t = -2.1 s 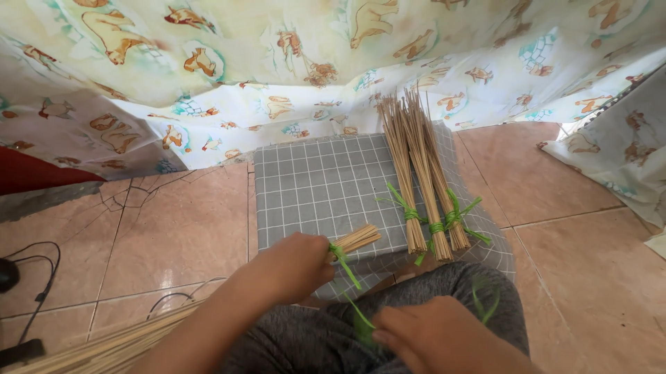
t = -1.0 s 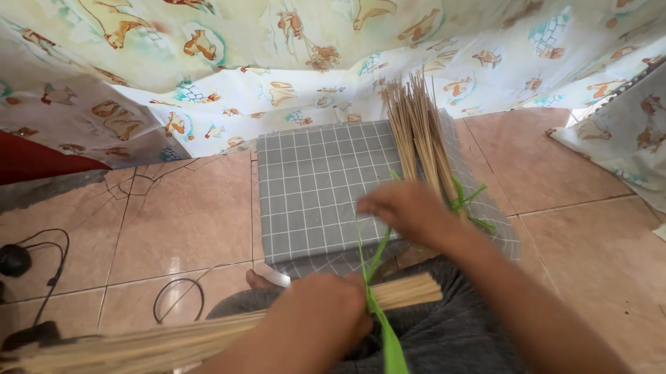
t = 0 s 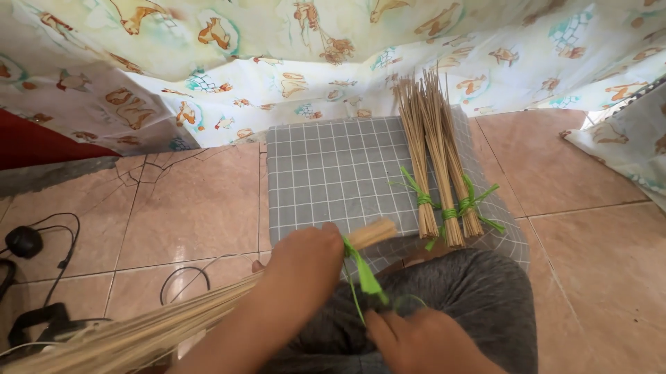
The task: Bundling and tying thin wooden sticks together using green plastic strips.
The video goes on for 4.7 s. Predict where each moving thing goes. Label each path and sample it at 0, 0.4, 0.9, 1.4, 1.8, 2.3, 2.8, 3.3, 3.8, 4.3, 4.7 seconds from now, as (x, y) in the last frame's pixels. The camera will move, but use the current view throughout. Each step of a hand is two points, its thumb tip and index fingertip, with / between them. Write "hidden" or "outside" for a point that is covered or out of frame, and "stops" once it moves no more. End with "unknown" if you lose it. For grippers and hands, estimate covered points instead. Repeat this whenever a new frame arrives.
bundle of wooden sticks: (208, 310) (237, 337) (222, 318) (220, 323) (217, 313) (224, 310) (225, 320) (241, 338) (222, 321) (325, 350) (351, 327)
green plastic strip: (356, 265) (394, 294) (365, 289) (347, 272) (369, 305) (359, 279) (354, 264) (386, 315) (355, 282) (375, 295) (393, 253)
left hand: (326, 258)/(322, 252) (367, 291)/(362, 290) (338, 276)/(331, 270) (365, 291)/(344, 270) (341, 314)/(341, 298) (336, 274)/(334, 269) (339, 282)/(337, 272) (373, 339)/(368, 316) (331, 280)/(328, 277) (383, 319)/(367, 293) (390, 262)/(397, 276)
right hand: (376, 337)/(373, 314) (403, 208)/(402, 202) (417, 324)/(409, 314) (398, 338)/(375, 322) (408, 272)/(400, 271) (389, 317)/(389, 310) (380, 317)/(379, 316) (384, 282)/(382, 288) (390, 328)/(385, 314) (390, 286)/(390, 286) (395, 250)/(397, 254)

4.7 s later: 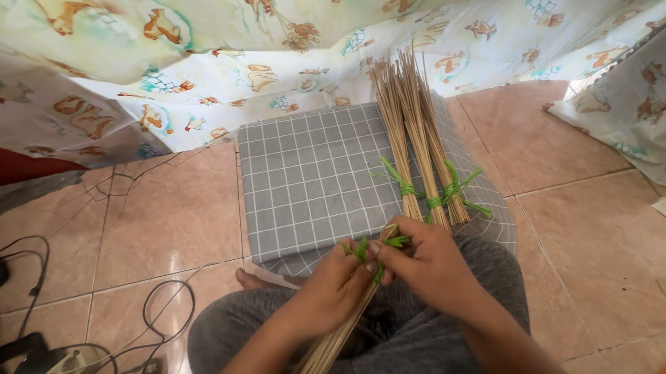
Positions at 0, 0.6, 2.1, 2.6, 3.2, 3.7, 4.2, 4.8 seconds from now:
bundle of wooden sticks: (333, 341) (338, 292) (339, 285) (336, 280) (340, 284) (337, 280) (330, 274) (340, 284)
green plastic strip: (373, 256) (352, 207) (355, 218) (352, 220) (346, 230) (348, 233) (344, 234) (323, 222)
left hand: (371, 266)/(379, 279) (354, 225)/(352, 212) (352, 225)/(352, 220) (356, 221)/(353, 221) (354, 239)/(355, 248) (345, 234)/(350, 243) (325, 215)/(328, 217) (334, 222)/(339, 227)
right hand: (375, 253)/(377, 257) (366, 216)/(363, 203) (361, 227)/(349, 202) (356, 214)/(352, 212) (368, 239)/(356, 197) (360, 243)/(361, 238) (369, 254)/(370, 260) (353, 263)/(341, 251)

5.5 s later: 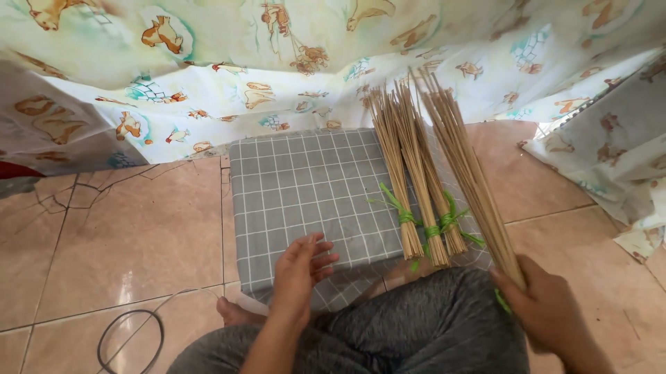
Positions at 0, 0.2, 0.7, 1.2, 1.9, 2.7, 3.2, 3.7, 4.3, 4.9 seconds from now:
bundle of wooden sticks: (473, 187) (448, 195) (414, 174) (410, 179) (410, 179) (425, 189) (365, 214) (290, 230) (276, 242) (176, 217)
green plastic strip: (504, 300) (471, 293) (417, 241) (417, 228) (417, 228) (425, 242) (392, 289) hidden hidden hidden
left hand: (309, 242)/(321, 237) (314, 245)/(323, 241) (327, 246)/(331, 242) (320, 256)/(342, 238) (218, 266)/(206, 238) (315, 257)/(325, 247) (383, 272)/(374, 261) (213, 309)/(217, 272) (179, 309)/(190, 269) (158, 281)/(147, 260)
right hand: (498, 281)/(507, 271) (468, 261)/(475, 219) (416, 222)/(430, 192) (350, 269)/(356, 227) (385, 248)/(389, 244) (439, 236)/(447, 208) (415, 276)/(410, 256) (401, 234)/(430, 197) (408, 233)/(424, 205) (409, 234)/(425, 207)

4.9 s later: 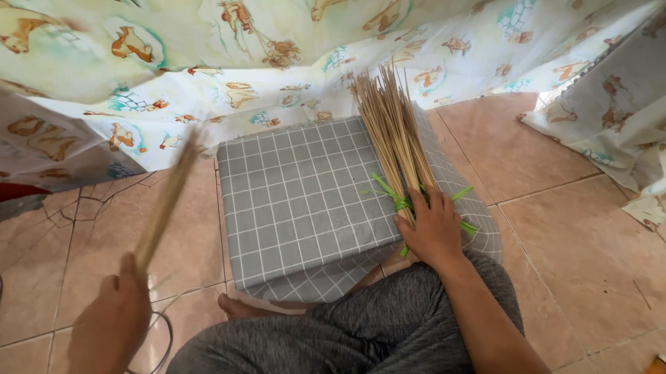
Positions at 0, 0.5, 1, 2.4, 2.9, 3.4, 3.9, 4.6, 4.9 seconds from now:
bundle of wooden sticks: (161, 218) (203, 205) (253, 215) (196, 197) (314, 196) (335, 196) (270, 176) (253, 182) (255, 188)
green plastic strip: hidden hidden hidden hidden (328, 302) (380, 289) (336, 255) (332, 250) (327, 248)
left hand: (149, 281)/(138, 261) (173, 277)/(164, 245) (195, 287)/(195, 248) (173, 281)/(158, 255) (328, 271)/(337, 254) (373, 262)/(369, 227) (339, 225)/(329, 208) (312, 208)/(309, 214) (305, 205)/(303, 212)
right hand: (399, 220)/(414, 191) (400, 220)/(415, 192) (401, 219)/(415, 190) (400, 222)/(412, 194) (387, 237)/(390, 214) (388, 267)/(367, 229) (353, 259)/(346, 244) (350, 242)/(346, 243) (347, 243)/(340, 240)

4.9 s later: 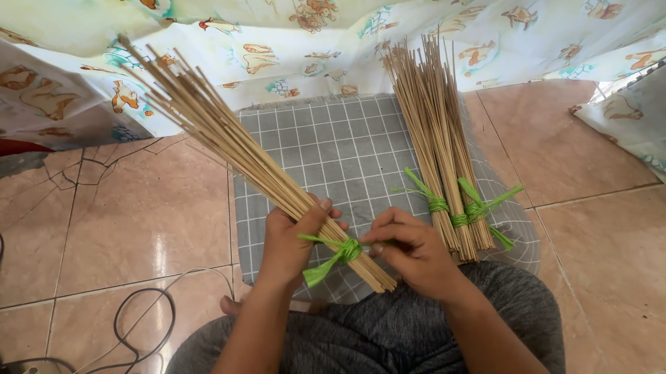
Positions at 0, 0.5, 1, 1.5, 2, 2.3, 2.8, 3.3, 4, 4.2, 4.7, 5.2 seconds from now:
bundle of wooden sticks: (268, 177) (284, 182) (238, 173) (248, 162) (236, 163) (238, 169) (176, 177) (268, 179) (251, 193) (249, 187) (260, 188) (264, 193)
green plastic strip: (347, 251) (349, 252) (351, 266) (353, 282) (351, 273) (351, 279) (383, 188) (372, 158) stops
left hand: (325, 200)/(320, 207) (335, 206)/(331, 215) (294, 200)/(290, 208) (317, 197)/(319, 212) (308, 191)/(312, 206) (296, 191)/(301, 202) (259, 198)/(266, 211) (316, 214)/(327, 222) (267, 210)/(252, 196) (259, 208)/(237, 191) (276, 207)/(247, 190) (276, 202)/(245, 196)
right hand: (369, 247)/(362, 243) (363, 250)/(362, 250) (450, 189)/(428, 229) (339, 264)/(330, 246) (330, 274)/(333, 231) (332, 271)/(325, 234) (389, 156)/(397, 133) (323, 299)/(333, 231) (317, 279)/(340, 213) (330, 271)/(338, 216) (326, 275)/(331, 222) (336, 269)/(330, 226)

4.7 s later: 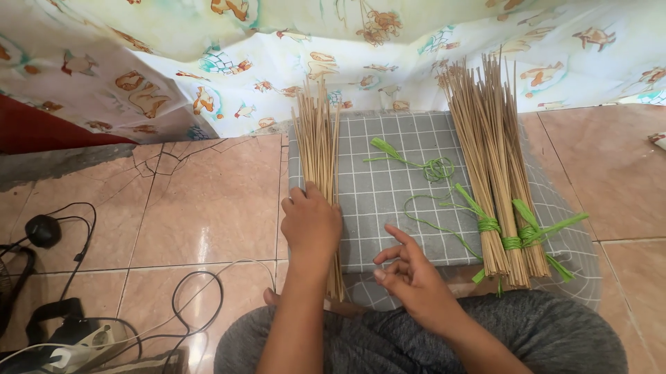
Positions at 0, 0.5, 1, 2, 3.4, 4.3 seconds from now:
green-tied stick bundle: (499, 181) (499, 181) (499, 181) (533, 182) (504, 175) (504, 175)
green-tied stick bundle: (519, 177) (519, 177) (519, 177) (568, 187) (565, 178) (637, 199)
left hand: (333, 207)/(309, 188) (335, 202)/(307, 193) (338, 203)/(308, 188) (341, 206)/(312, 190) (344, 206)/(315, 189) (374, 210)/(361, 188)
right hand: (379, 276)/(386, 227) (388, 272)/(386, 230) (563, 213)/(569, 201) (545, 217)/(555, 203) (538, 218)/(560, 177) (578, 259)/(565, 191)

